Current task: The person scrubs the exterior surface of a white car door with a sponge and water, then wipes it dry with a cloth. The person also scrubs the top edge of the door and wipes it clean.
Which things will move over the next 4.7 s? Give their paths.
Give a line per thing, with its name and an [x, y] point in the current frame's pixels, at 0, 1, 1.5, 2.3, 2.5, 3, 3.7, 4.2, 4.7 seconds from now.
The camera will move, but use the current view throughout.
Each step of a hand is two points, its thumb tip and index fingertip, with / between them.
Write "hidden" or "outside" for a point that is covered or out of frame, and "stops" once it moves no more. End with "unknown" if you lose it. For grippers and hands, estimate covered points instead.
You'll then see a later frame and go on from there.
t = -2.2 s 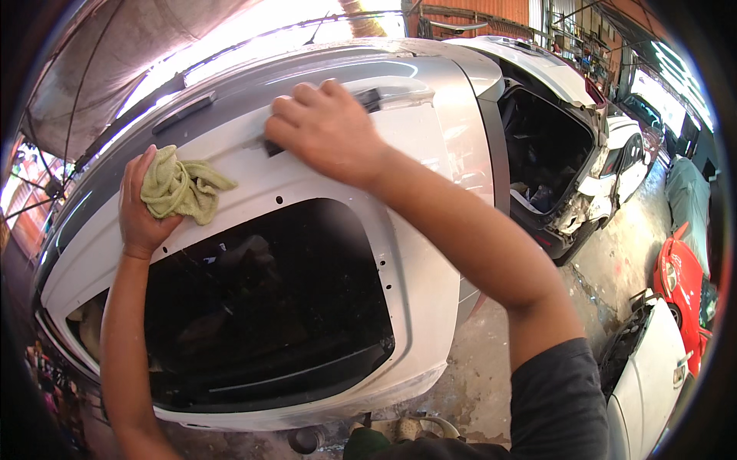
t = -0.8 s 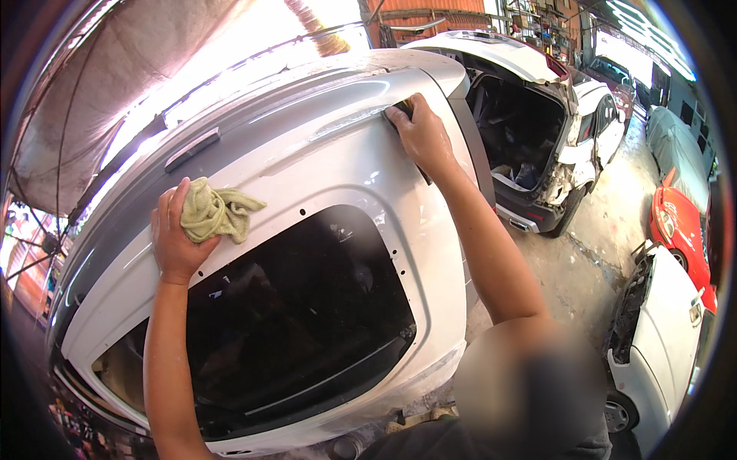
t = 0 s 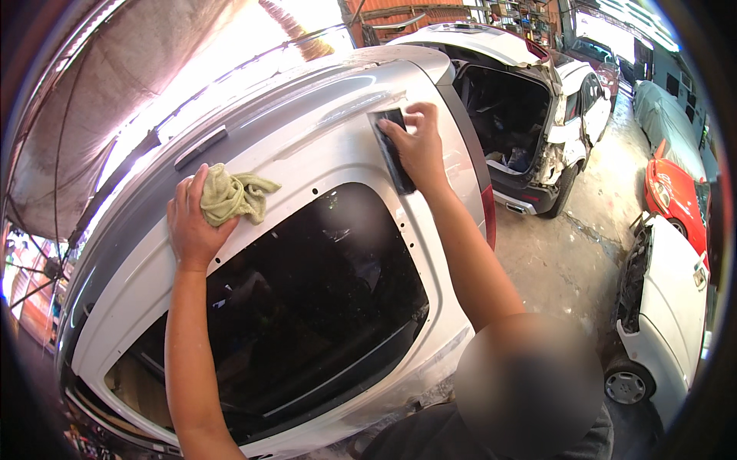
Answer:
green cloth: [234, 195] [231, 198] [231, 200] [235, 196] [229, 202] [231, 203] [310, 148] [485, 130] [523, 298]
black sanding sponge block: [394, 152] [349, 139] [342, 123] [413, 95] [309, 146] [316, 148] [468, 240] [508, 332] [511, 330]
left hand: [233, 214]/[203, 166] [230, 219]/[204, 168] [230, 221]/[204, 167] [234, 218]/[207, 163] [230, 223]/[202, 170] [230, 223]/[201, 171] [301, 161]/[303, 119] [483, 138]/[484, 116] [513, 247]/[500, 188]
right hand: [385, 121]/[408, 114] [341, 160]/[322, 136] [346, 147]/[318, 137] [402, 122]/[377, 103] [318, 169]/[287, 155] [324, 174]/[289, 162] [476, 260]/[468, 240] [509, 346]/[524, 315] [519, 308]/[521, 293]

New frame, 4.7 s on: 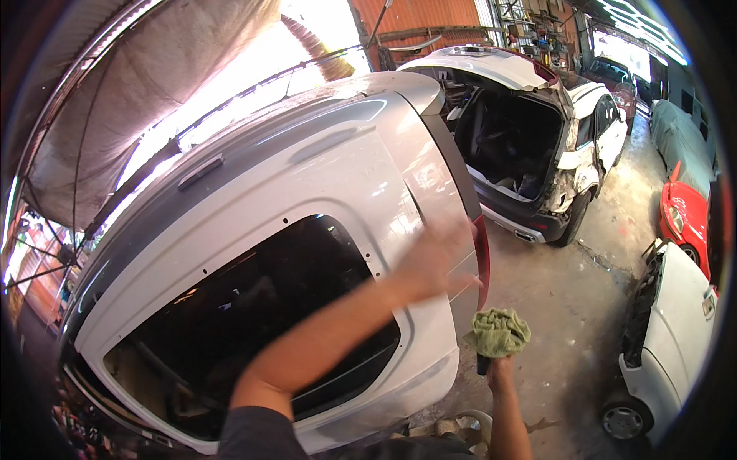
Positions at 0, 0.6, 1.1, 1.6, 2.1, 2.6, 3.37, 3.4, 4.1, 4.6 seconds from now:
green cloth: [499, 332] [503, 369] [491, 366] [481, 361] [473, 359] [485, 359] [490, 367] [489, 367] [477, 362] [465, 362]
black sanding sponge block: [483, 363] [491, 399] [478, 398] [470, 394] [467, 390] [476, 391] [478, 399] [478, 399] [470, 394] [463, 395]
left hand: [474, 283]/[465, 223] [351, 170]/[352, 126] [351, 179]/[359, 132] [312, 203]/[317, 153] [279, 222]/[281, 174] [324, 187]/[331, 151] [358, 170]/[364, 126] [355, 172]/[362, 128] [272, 224]/[273, 173] [232, 228]/[205, 196]
right hand: [491, 342]/[498, 327] [494, 379]/[507, 360] [482, 377]/[491, 362] [474, 372]/[480, 359] [468, 369]/[475, 353] [479, 368]/[486, 353] [483, 377]/[490, 364] [482, 377]/[489, 364] [471, 373]/[479, 357] [462, 371]/[467, 354]

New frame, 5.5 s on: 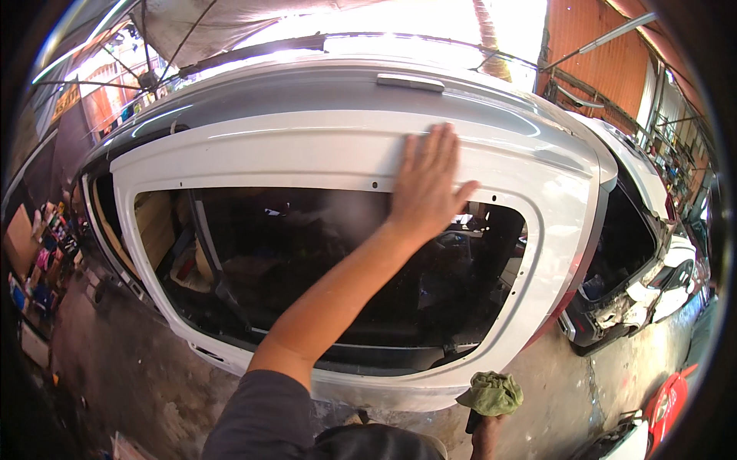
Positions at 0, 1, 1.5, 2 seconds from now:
green cloth: [493, 393] [489, 390] [493, 403] [487, 409]
left hand: [479, 183]/[452, 136] [444, 137]/[439, 129] unknown
right hand: [487, 401]/[499, 384] [482, 400]/[490, 387] [489, 410]/[493, 403] [482, 417]/[485, 409]

